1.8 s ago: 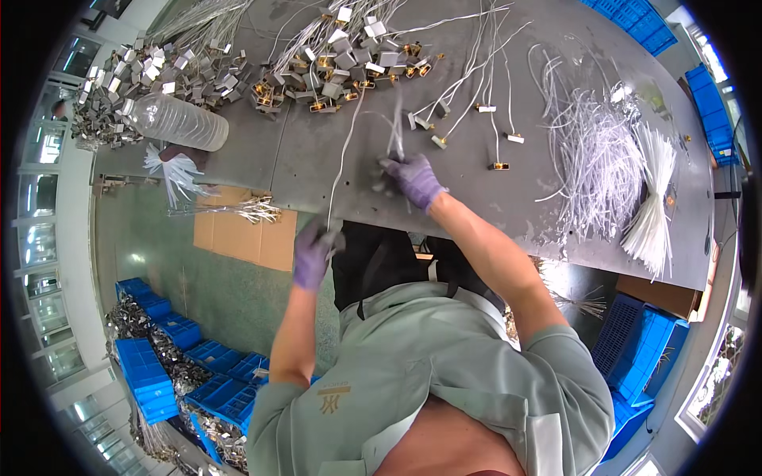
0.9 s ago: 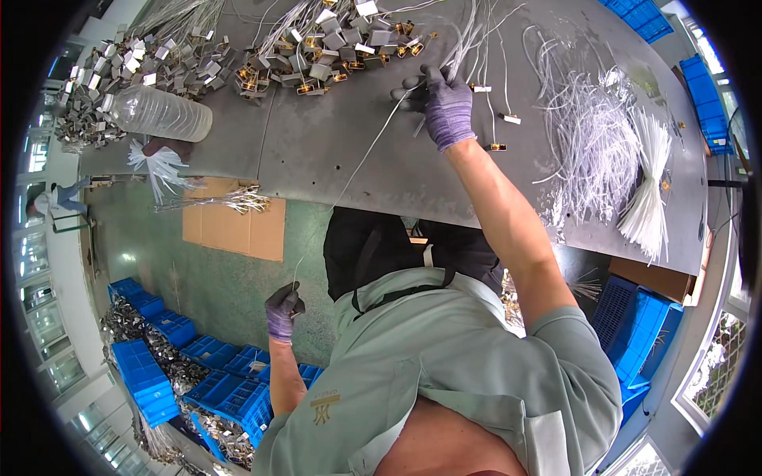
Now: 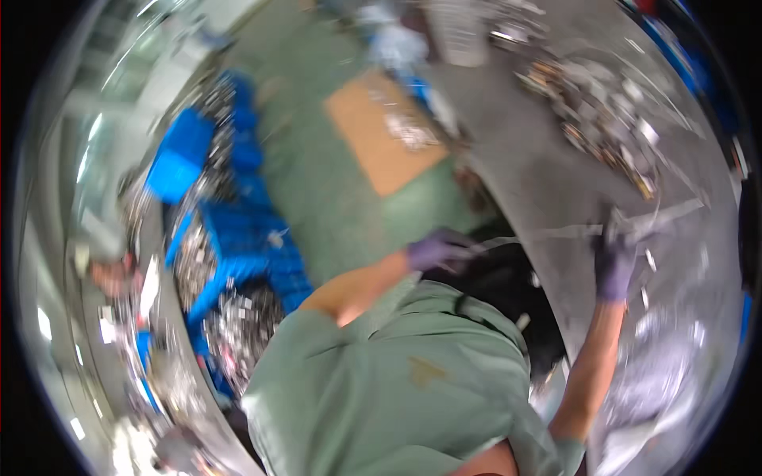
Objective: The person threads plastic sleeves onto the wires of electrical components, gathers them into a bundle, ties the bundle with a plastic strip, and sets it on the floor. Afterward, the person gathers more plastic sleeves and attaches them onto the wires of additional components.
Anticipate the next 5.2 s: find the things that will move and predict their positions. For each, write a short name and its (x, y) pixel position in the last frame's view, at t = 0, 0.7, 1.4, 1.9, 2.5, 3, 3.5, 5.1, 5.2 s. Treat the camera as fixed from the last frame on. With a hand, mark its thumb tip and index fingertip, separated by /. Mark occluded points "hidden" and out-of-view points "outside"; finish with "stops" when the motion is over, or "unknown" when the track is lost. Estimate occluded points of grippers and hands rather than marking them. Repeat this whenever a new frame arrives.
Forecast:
metal component with white wire: hidden hidden hidden (536, 186) (515, 219) (529, 222) (564, 239) (585, 250) (584, 245)
few clear plastic sleeves: (643, 220) (691, 248) (602, 214) (630, 142) (647, 199) (670, 223) (700, 227) (653, 234) (645, 236)
left hand: (463, 254)/(473, 254) (637, 193)/(644, 168) (597, 155)/(588, 143) (453, 210)/(448, 205) (399, 249)/(391, 252) (406, 237)/(397, 239) (459, 232)/(448, 233) (533, 231)/(524, 238) (540, 228)/(532, 235)
right hand: (603, 235)/(609, 219) (658, 251)/(646, 251) (592, 223)/(582, 218) (603, 145)/(602, 138) (624, 186)/(617, 179) (652, 204)/(643, 199) (689, 221)/(681, 212) (626, 244)/(621, 241) (623, 243)/(619, 241)

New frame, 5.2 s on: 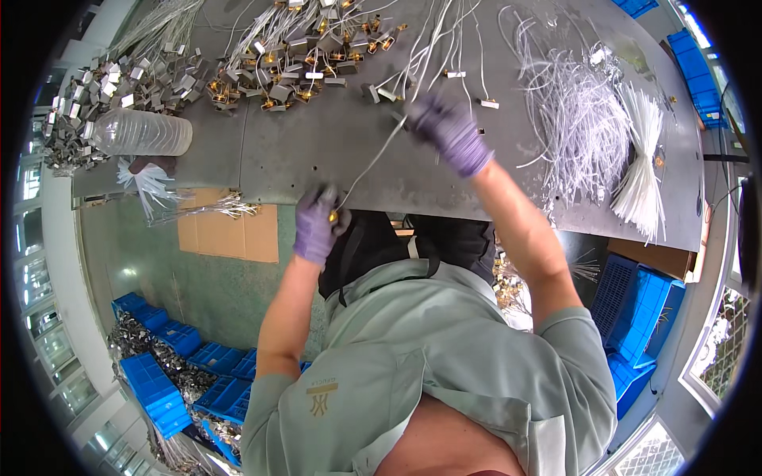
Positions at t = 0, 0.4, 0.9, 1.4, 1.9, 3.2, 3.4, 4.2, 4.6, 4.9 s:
metal component with white wire: hidden hidden (302, 115) (308, 131) (318, 202) (353, 121) (324, 142) hidden hidden hidden
metal component with white wire: hidden hidden hidden hidden hidden hidden hidden hidden (310, 98) (315, 129)
few clear plastic sleeves: (423, 77) (507, 45) (418, 71) (396, 89) (370, 71) (371, 82) (337, 101) (491, 27) hidden hidden
left hand: (334, 187)/(342, 193) (348, 89)/(309, 62) (311, 147)/(298, 132) (333, 172)/(324, 152) (297, 305)/(301, 282) (319, 155)/(319, 128) (279, 40)/(287, 22) (355, 76)/(335, 63) (325, 117)/(320, 104) (319, 193)/(294, 161)
right hand: (407, 109)/(407, 109) (473, 65)/(468, 69) (394, 103)/(385, 110) (361, 144)/(353, 136) (342, 111)/(337, 113) (344, 134)/(353, 146) (337, 169)/(343, 172) (471, 41)/(459, 48) (367, 126)/(370, 128) (316, 142)/(312, 145)

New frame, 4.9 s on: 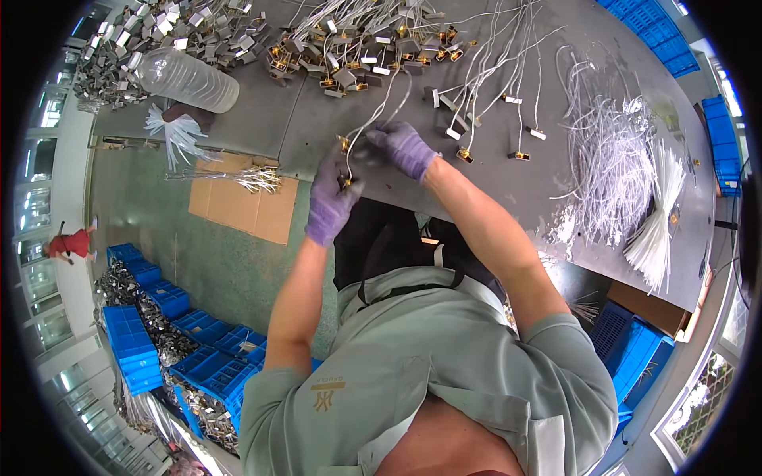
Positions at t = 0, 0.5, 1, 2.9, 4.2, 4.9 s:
metal component with white wire: (371, 119) (371, 117) (338, 187) (380, 174) (405, 150) (387, 130)
left hand: (362, 181)/(343, 145) (362, 189)/(329, 140) (273, 315)/(276, 298) (320, 252)/(328, 252) (366, 204)/(376, 205) outside
right hand: (368, 131)/(362, 134) (360, 131)/(356, 133) (402, 53)/(402, 51) (473, 50)/(461, 46) (450, 109)/(451, 120) (386, 163)/(394, 158)

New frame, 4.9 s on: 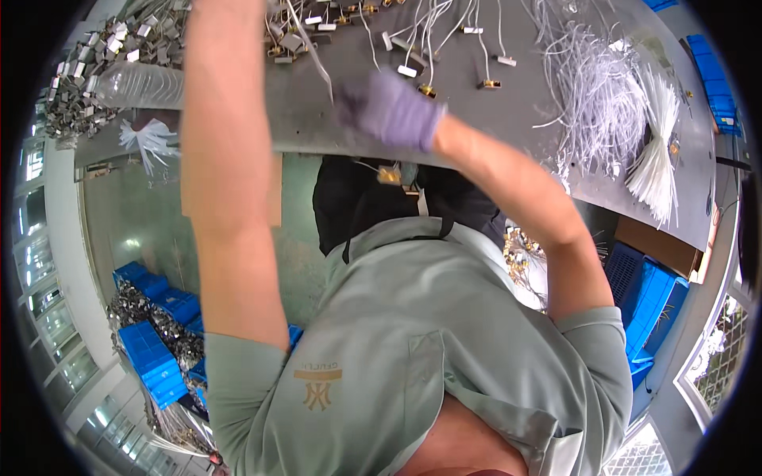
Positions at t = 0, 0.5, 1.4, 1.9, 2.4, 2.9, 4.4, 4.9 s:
metal component with white wire: (324, 77) (352, 98) hidden hidden hidden hidden hidden hidden
metal component with white wire: hidden hidden hidden (322, 79) (351, 116) (420, 139) (430, 135) (426, 127)
few clear plastic sleeves: hidden hidden hidden (566, 106) (563, 67) (558, 31) (557, 24) (557, 21)
right hand: (333, 112)/(343, 107) (372, 147)/(382, 155) (575, 92)/(585, 99) (576, 127)/(578, 128) (559, 82)/(551, 75) (542, 33)/(534, 36) (558, 33)/(550, 35) (563, 30)/(555, 31)

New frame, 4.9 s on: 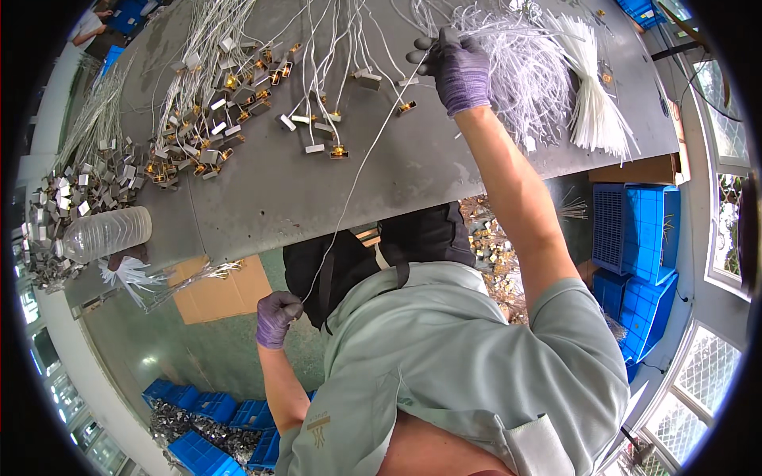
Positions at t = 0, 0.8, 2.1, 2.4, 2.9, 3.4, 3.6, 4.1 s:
metal component with white wire: (355, 184) (321, 176) (366, 73) (372, 78) (326, 169) (386, 85) (360, 54) (360, 54)
few clear plastic sleeves: (433, 24) (349, 100) (408, 2) outside (307, 71) outside outside (286, 98)
left hand: (296, 308)/(297, 308) (280, 229)/(286, 227) (375, 161)/(370, 139) (344, 127)/(330, 100) outside (203, 16)/(198, 19) (256, 104)/(239, 80) (266, 207)/(257, 202)
right hand: (442, 30)/(437, 34) (321, 158)/(323, 168) (391, 14)/(379, 16) outside (296, 101)/(298, 117) (342, 24)/(341, 39) outside (276, 150)/(270, 153)

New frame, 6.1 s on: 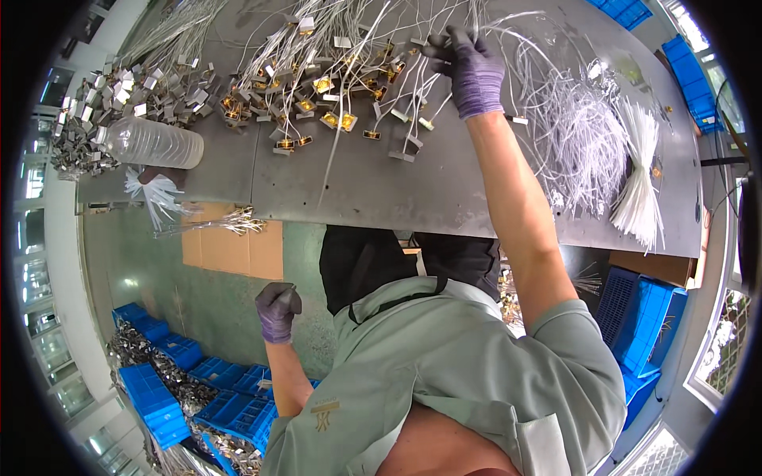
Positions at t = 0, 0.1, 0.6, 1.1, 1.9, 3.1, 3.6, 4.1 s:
metal component with white wire: (327, 178) (360, 182) (353, 187) (378, 188) (355, 173) (336, 130) (359, 158) (389, 155)
few clear plastic sleeves: (488, 26) (464, 34) (483, 34) (433, 55) (431, 65) (472, 18) (479, 48) outside
left hand: (288, 291)/(293, 290) (294, 293)/(298, 289) (292, 287)/(295, 287) (320, 258)/(320, 257) (355, 208)/(361, 197) (312, 182)/(325, 172) (315, 205)/(330, 188) (344, 237)/(342, 241)
right hand: (448, 33)/(440, 33) (433, 47)/(422, 45) (436, 49)/(426, 51) (418, 97)/(414, 97) (402, 98)/(390, 96) (457, 42)/(430, 37) (451, 73)/(432, 67) outside

